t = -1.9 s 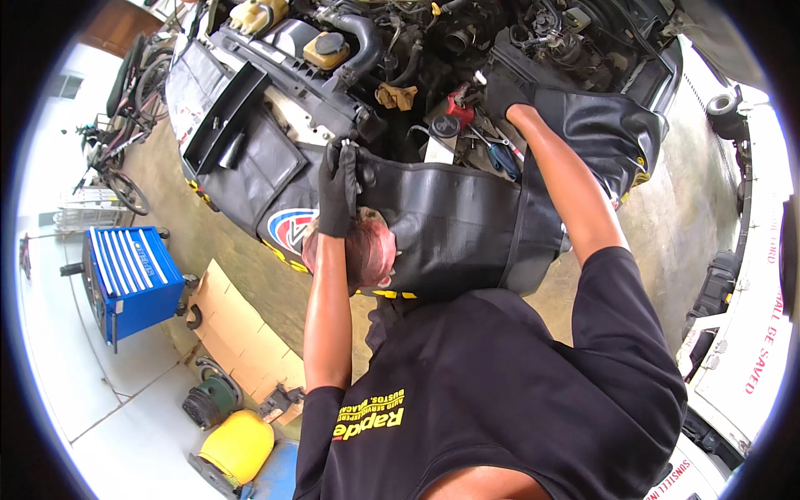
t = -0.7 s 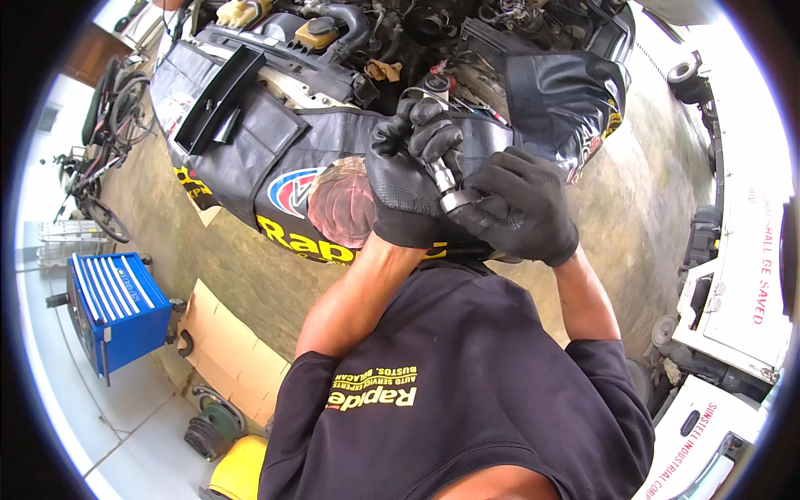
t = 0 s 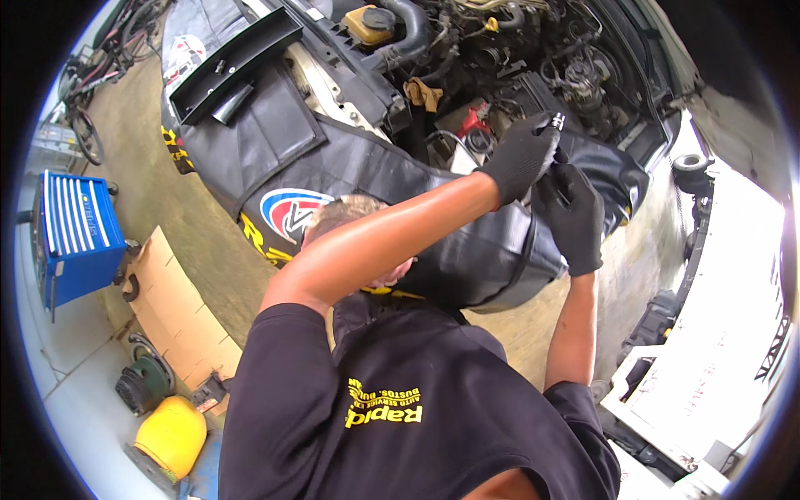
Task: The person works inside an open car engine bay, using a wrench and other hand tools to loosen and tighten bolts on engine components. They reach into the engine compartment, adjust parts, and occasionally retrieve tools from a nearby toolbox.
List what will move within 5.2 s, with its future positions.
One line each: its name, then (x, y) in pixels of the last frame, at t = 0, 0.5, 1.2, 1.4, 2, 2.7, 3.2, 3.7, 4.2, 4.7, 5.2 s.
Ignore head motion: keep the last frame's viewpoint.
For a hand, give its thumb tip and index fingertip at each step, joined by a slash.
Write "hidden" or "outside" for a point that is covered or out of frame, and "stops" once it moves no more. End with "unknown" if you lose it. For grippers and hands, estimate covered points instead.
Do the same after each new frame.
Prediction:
ratchet wrench with blue and black handle: (558, 182) (497, 93) (480, 89) (479, 88) (478, 85) (480, 86) (480, 86) (486, 91) (493, 95) (498, 85) (499, 89)
left hand: (552, 129)/(552, 143) (492, 83)/(492, 82) (483, 82)/(476, 71) (480, 80)/(473, 68) (479, 77)/(470, 64) (488, 86)/(478, 74) (486, 87)/(478, 78) (484, 86)/(476, 76) (487, 83)/(477, 72) stops
right hand: (541, 181)/(549, 164) (489, 85)/(491, 83) (477, 84)/(480, 77) (476, 84)/(480, 77) (472, 79)/(477, 74) (476, 78)/(478, 76) (474, 81)/(477, 77) (481, 85)/(485, 92) (495, 101)/(496, 98) (494, 87)/(500, 84) (479, 64)/(483, 63)

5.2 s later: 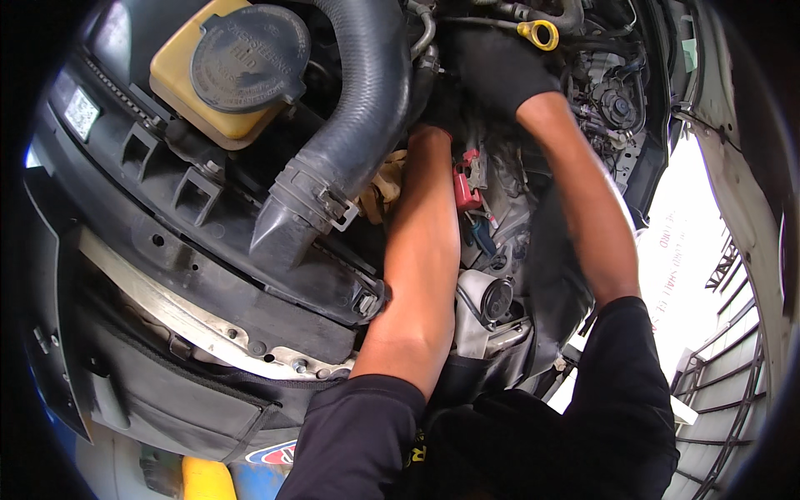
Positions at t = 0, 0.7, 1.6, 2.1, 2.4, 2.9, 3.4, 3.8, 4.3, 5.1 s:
ratchet wrench with blue and black handle: (482, 91) (482, 98) (493, 104) (482, 98) (476, 95) (465, 89) (488, 109) (496, 180) hidden hidden
left hand: (469, 73)/(452, 51) (465, 72)/(448, 51) (470, 67)/(451, 46) (468, 67)/(448, 46) (458, 61)/(441, 40) (427, 51)/(442, 43) (460, 65)/(448, 41) (460, 52)/(460, 31) (438, 53)/(444, 35) (456, 46)/(459, 29)
right hand: (466, 66)/(468, 57) (477, 59)/(491, 59) (506, 108)/(509, 96) (458, 90)/(456, 81) (447, 83)/(446, 78) (437, 85)/(442, 72) (461, 102)/(464, 91) (495, 179)/(493, 170) (479, 165)/(475, 145) (478, 161)/(475, 142)

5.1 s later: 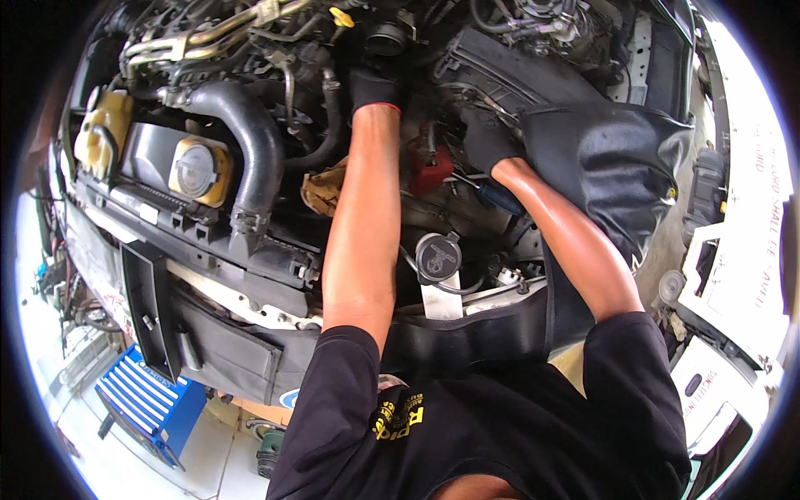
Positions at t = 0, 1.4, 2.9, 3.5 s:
left hand: (387, 39)/(382, 24) (365, 84)/(356, 63) (364, 43)/(337, 32) (354, 45)/(336, 37)
right hand: (461, 126)/(452, 109) (351, 59)/(350, 51) (335, 51)/(336, 50) (331, 58)/(328, 55)

